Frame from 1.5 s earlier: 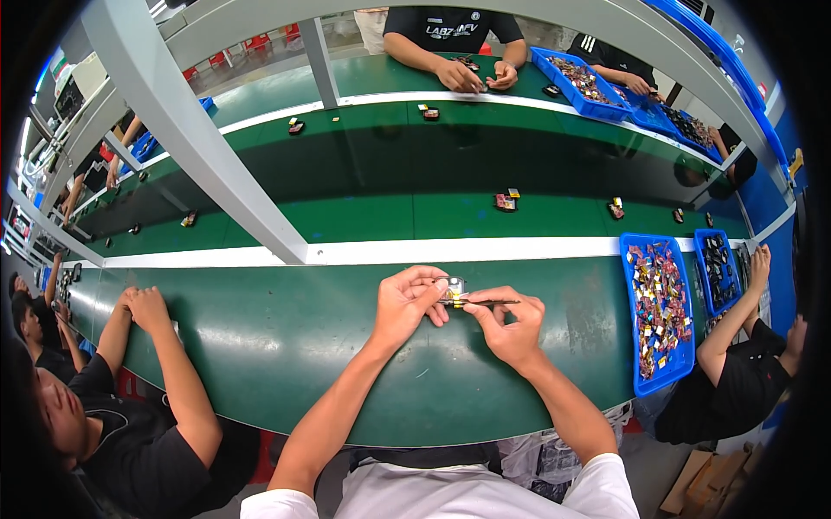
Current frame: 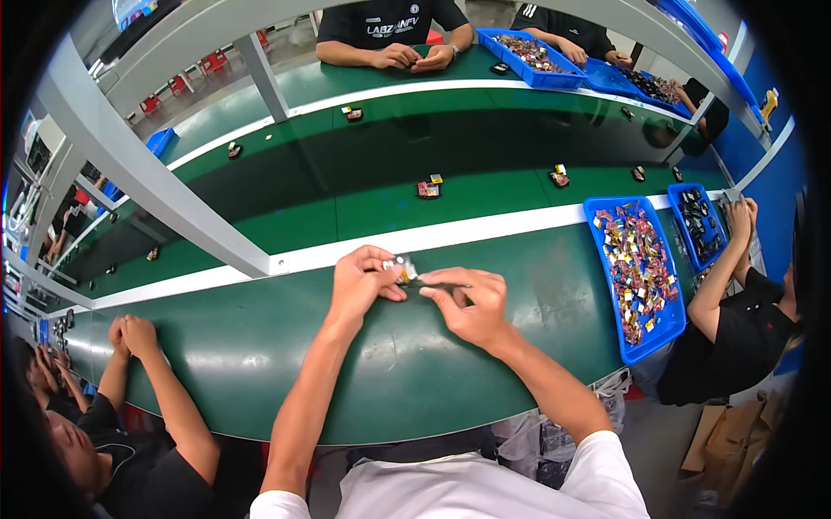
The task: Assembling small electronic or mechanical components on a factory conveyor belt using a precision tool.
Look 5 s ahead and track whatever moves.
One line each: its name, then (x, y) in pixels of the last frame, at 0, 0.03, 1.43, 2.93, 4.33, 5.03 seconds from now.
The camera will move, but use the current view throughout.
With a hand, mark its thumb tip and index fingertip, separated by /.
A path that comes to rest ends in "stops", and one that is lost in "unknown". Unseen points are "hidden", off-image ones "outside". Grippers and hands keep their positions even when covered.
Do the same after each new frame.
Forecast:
black tweezers: (439, 284) (438, 280) (449, 268) (454, 266) (455, 270) (449, 273)
small black electronic module with yellow-taped battery: (404, 270) (400, 264) (228, 227) stops
small black electronic module with yellow-taped battery: (428, 188) (428, 188) (396, 211) (387, 279) (402, 281) (397, 278)
left hand: (395, 264)/(391, 259) (391, 259)/(387, 254) (389, 210)/(386, 217) (405, 279)/(406, 271) (402, 274)/(411, 267) (400, 272)/(408, 265)
right hand: (429, 286)/(432, 280) (432, 283)/(435, 277) (435, 272)/(442, 264) (437, 274)/(440, 266) stops

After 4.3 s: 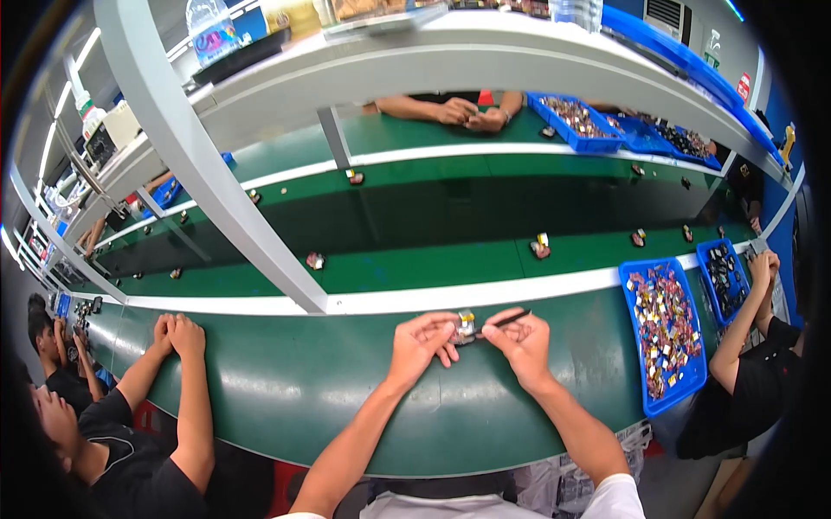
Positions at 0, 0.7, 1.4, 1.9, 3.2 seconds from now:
black tweezers: (500, 324) (495, 326) (494, 328) (492, 329) (488, 338)
right hand: (488, 329)/(489, 322) (483, 332)/(487, 324) (480, 332)/(483, 324) (479, 333)/(483, 326) (476, 341)/(480, 339)

